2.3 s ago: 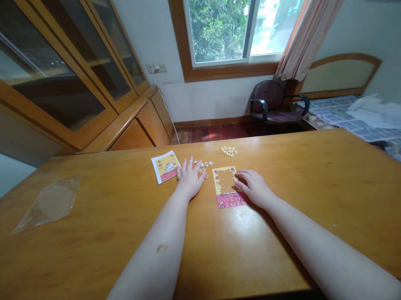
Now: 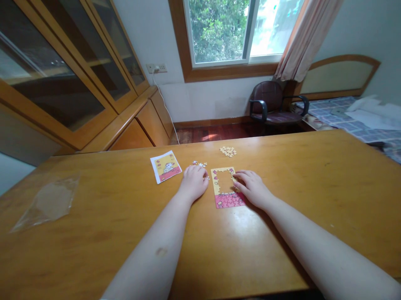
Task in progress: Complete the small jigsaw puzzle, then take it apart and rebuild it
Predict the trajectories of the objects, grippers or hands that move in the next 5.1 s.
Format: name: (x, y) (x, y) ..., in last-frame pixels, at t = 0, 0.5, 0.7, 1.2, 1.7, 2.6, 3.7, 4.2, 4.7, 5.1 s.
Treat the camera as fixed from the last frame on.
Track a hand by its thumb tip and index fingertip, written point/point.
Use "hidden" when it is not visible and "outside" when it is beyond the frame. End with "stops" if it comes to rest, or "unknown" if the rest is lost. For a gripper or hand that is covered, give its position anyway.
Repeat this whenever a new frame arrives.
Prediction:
small white jigsaw piece: (207, 177) (207, 178) (207, 178) (208, 182) (210, 181) (224, 193) (225, 195) (226, 194) stops
left hand: (205, 178)/(206, 178) (207, 180)/(206, 179) (207, 179)/(207, 178) (209, 182)/(208, 183) (211, 183)/(210, 181) (227, 195)/(224, 193) (216, 192)/(223, 186) (219, 192)/(224, 194) (220, 193)/(225, 193) (220, 193)/(226, 191)
right hand: (234, 182)/(233, 177) (235, 182)/(233, 177) (235, 182)/(233, 177) (235, 182)/(233, 177) (234, 182)/(233, 177) (234, 183)/(232, 176) (228, 207)/(227, 206) (229, 204)/(229, 204) (230, 199)/(231, 200) (233, 196)/(233, 200)

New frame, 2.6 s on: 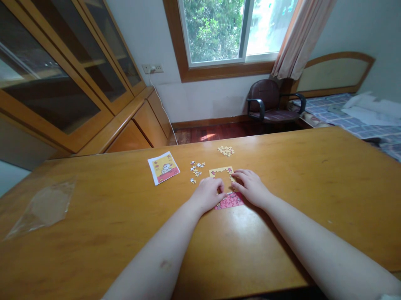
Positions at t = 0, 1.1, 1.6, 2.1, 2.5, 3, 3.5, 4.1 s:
left hand: (226, 195)/(222, 193) (215, 192)/(221, 186) stops
right hand: (232, 182)/(231, 176) (227, 207)/(226, 206) (228, 204)/(227, 204) (229, 199)/(230, 200) (231, 195)/(232, 199) stops

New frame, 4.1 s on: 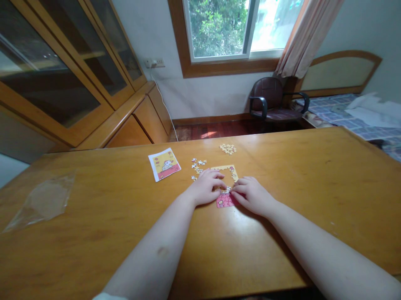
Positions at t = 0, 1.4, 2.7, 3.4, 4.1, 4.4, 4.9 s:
small white jigsaw piece: hidden hidden (203, 178) (219, 184) (222, 191) stops
left hand: (218, 189)/(226, 191) (199, 175)/(199, 173) (200, 180)/(200, 178) (217, 184)/(219, 185) (220, 191)/(220, 193) (219, 190)/(217, 191) (216, 191)/(214, 193)
right hand: (233, 193)/(231, 196) (232, 192)/(230, 193) (232, 191)/(231, 195) (232, 192)/(231, 195) (232, 192)/(232, 196) (230, 200)/(227, 200) (227, 203)/(223, 198)

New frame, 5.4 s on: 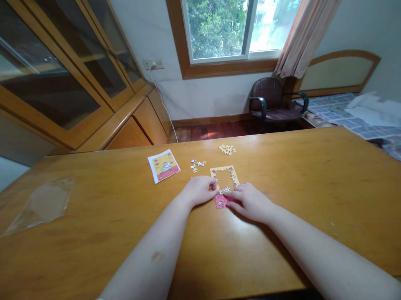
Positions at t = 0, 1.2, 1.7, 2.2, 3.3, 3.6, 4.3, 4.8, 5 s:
left hand: (217, 191)/(213, 193) (219, 190)/(214, 193) (187, 180)/(188, 181) (197, 173)/(194, 169) (210, 176)/(208, 166) (186, 166)/(191, 159) (190, 170)/(196, 166) (191, 170)/(191, 170) (191, 170)/(189, 170)
right hand: (227, 204)/(224, 199) (227, 202)/(224, 194) (230, 196)/(228, 193) stops

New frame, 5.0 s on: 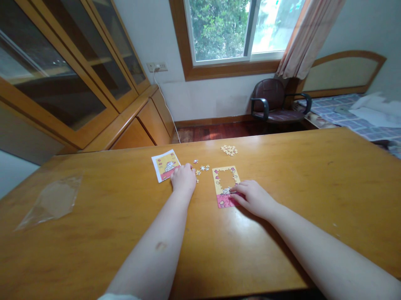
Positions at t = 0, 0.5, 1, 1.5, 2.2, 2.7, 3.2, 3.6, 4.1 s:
small white and yellow jigsaw piece: (207, 167) (207, 167) (207, 172) (207, 175) (223, 191) (224, 192) (225, 193) (226, 193) (230, 190)
left hand: (193, 170)/(191, 170) (203, 171)/(204, 165) (206, 175)/(206, 173) (208, 176)/(210, 177) (222, 187)/(223, 186) (215, 175)/(216, 176) (229, 202)/(228, 173) (230, 207)/(229, 189) (227, 208)/(226, 191)

